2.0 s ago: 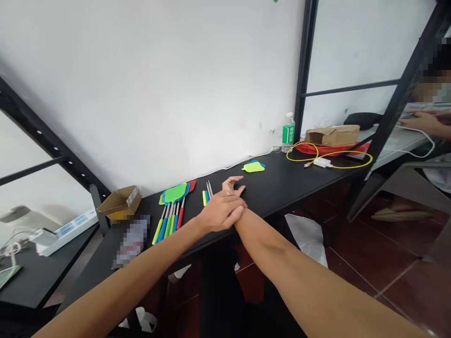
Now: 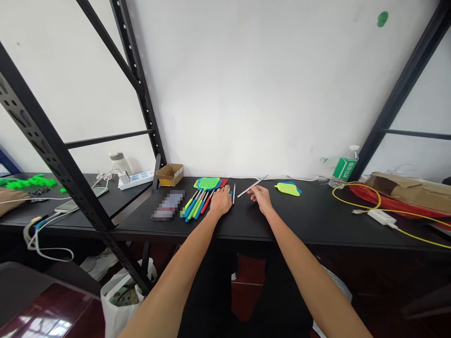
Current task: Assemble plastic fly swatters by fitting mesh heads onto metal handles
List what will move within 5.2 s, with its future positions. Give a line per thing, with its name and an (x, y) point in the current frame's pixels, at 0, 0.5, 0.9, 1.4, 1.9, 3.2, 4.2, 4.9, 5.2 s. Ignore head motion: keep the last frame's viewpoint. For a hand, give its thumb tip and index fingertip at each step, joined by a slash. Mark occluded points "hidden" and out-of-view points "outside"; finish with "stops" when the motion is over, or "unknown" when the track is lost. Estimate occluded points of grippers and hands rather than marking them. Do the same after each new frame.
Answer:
left hand: (229, 194)/(231, 190) (236, 196)/(235, 194) (238, 195)/(236, 195) (235, 195)/(234, 196) (234, 196)/(234, 194) (231, 192)/(233, 192) (229, 192)/(231, 190) (219, 186)/(219, 196) (219, 187)/(220, 195)
right hand: (251, 187)/(250, 191) (249, 188)/(247, 189) (247, 189)/(246, 193) (257, 184)/(259, 181) (260, 183)/(260, 185) (261, 184)/(264, 194) (264, 183)/(267, 193) (271, 182)/(271, 192) (270, 182)/(271, 193)

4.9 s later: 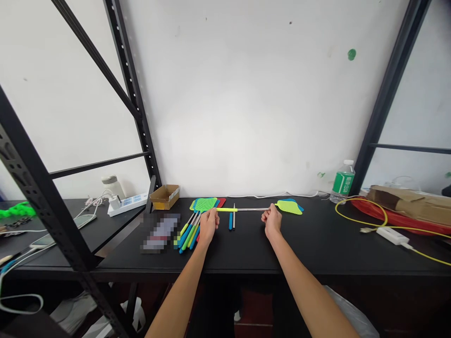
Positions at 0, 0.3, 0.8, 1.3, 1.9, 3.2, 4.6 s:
left hand: (216, 208)/(217, 219) (217, 209)/(218, 219) (218, 207)/(218, 219) (219, 208)/(217, 220) (219, 208)/(218, 221) (222, 211)/(219, 223) (223, 217)/(220, 215)

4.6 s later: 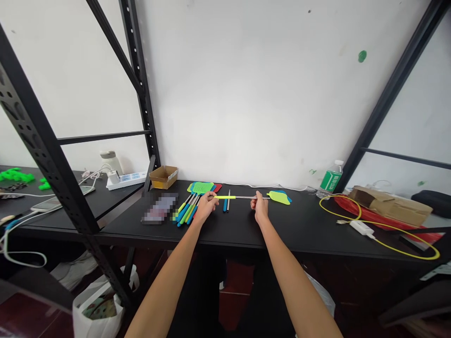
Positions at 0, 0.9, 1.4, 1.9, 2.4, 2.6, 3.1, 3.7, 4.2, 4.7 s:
left hand: (219, 200)/(216, 197) (218, 193)/(215, 207) (215, 192)/(214, 202) (218, 193)/(214, 203) (219, 194)/(217, 198) (217, 193)/(216, 199) (215, 193)/(214, 197) (214, 192)/(216, 196) stops

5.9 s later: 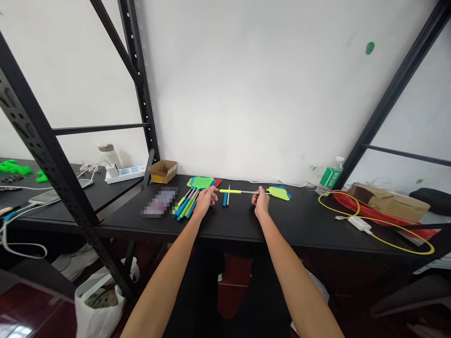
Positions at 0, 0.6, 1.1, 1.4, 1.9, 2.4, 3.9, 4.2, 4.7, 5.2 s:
silver metal rod: (251, 192) (251, 192) (251, 192) (251, 192) (251, 192) (251, 192) (251, 192) (247, 193) (241, 191) (242, 199)
left hand: (215, 186)/(219, 191) (216, 186)/(220, 193) (216, 186)/(221, 192) (218, 187)/(222, 194) (217, 186)/(222, 192) (218, 186)/(223, 194) (220, 187)/(224, 194) (223, 191)/(225, 195) (222, 190)/(222, 199) (221, 191)/(222, 201)
right hand: (261, 185)/(259, 194) (259, 185)/(257, 194) (260, 185)/(259, 194) (259, 185)/(258, 194) (260, 185)/(258, 194) (260, 184)/(258, 194) (259, 184)/(255, 195) (252, 184)/(250, 195) (253, 185)/(246, 194) (274, 202)/(275, 198)

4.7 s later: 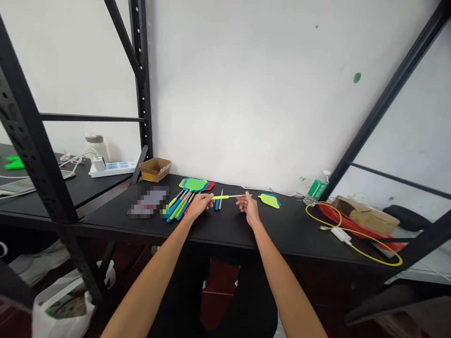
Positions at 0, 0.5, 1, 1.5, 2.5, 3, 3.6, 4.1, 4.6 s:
silver metal rod: (235, 196) (235, 204) (236, 206) (234, 210) (233, 213) (233, 213) (234, 215) stops
lime mesh swatter head: (269, 200) (269, 200) (262, 207) (259, 218) (262, 231) stops
right hand: (247, 191)/(240, 200) (266, 209)/(266, 205) (264, 213)/(264, 211) (260, 224)/(261, 224) (264, 227)/(265, 227) stops

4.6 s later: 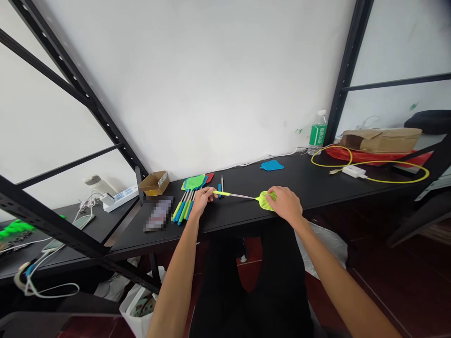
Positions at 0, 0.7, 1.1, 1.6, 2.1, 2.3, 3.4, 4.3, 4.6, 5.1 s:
silver metal rod: (238, 195) (238, 193) (239, 195) (238, 195) (232, 189) stops
lime plastic handle grip: (221, 193) (222, 192) (222, 193) (221, 192) (215, 189) stops
lime mesh swatter head: (269, 200) (270, 198) (270, 200) (272, 202) (268, 189) (267, 188) (266, 187) stops
right hand: (270, 195)/(269, 195) (269, 193)/(269, 194) (268, 193)/(267, 195) (273, 187)/(269, 188) (280, 187)/(275, 182) (279, 187)/(275, 183) (277, 188)/(273, 181) (275, 187)/(273, 189) (277, 185)/(274, 179) (278, 193)/(272, 181)

